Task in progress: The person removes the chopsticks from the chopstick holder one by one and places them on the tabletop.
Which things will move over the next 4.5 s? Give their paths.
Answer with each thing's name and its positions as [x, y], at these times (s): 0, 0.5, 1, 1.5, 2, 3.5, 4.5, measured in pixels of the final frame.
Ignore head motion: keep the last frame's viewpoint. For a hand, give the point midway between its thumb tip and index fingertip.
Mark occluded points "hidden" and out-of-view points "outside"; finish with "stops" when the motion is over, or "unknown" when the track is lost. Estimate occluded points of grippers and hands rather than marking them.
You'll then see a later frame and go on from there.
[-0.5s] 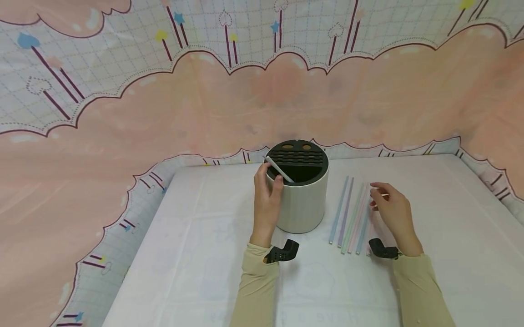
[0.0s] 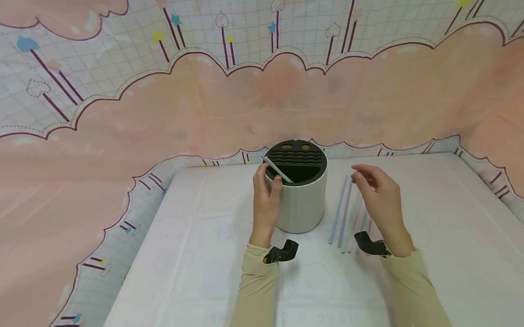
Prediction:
pale green chopstick: [285, 176] [285, 176] [285, 176] [282, 180] [285, 174] [395, 167] [380, 220]
right hand: [349, 171] [299, 170] [278, 177] [277, 184] [280, 175] [389, 156] [379, 202]

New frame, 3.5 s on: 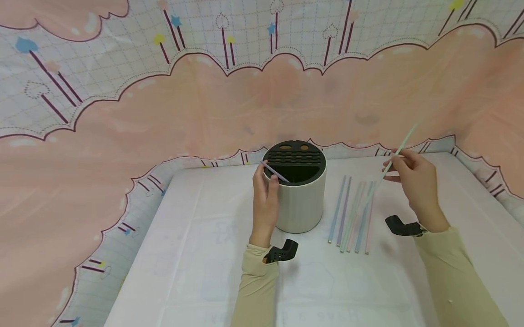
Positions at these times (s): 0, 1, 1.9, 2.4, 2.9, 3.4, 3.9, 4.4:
pale green chopstick: [391, 163] [378, 215] stops
light purple chopstick: [284, 178] [284, 178] [284, 178] [284, 178] [282, 175] [318, 151] [406, 132] [393, 199]
right hand: [386, 153] [376, 198] [341, 162] [284, 172] [278, 179] [312, 145] [400, 125] [391, 179]

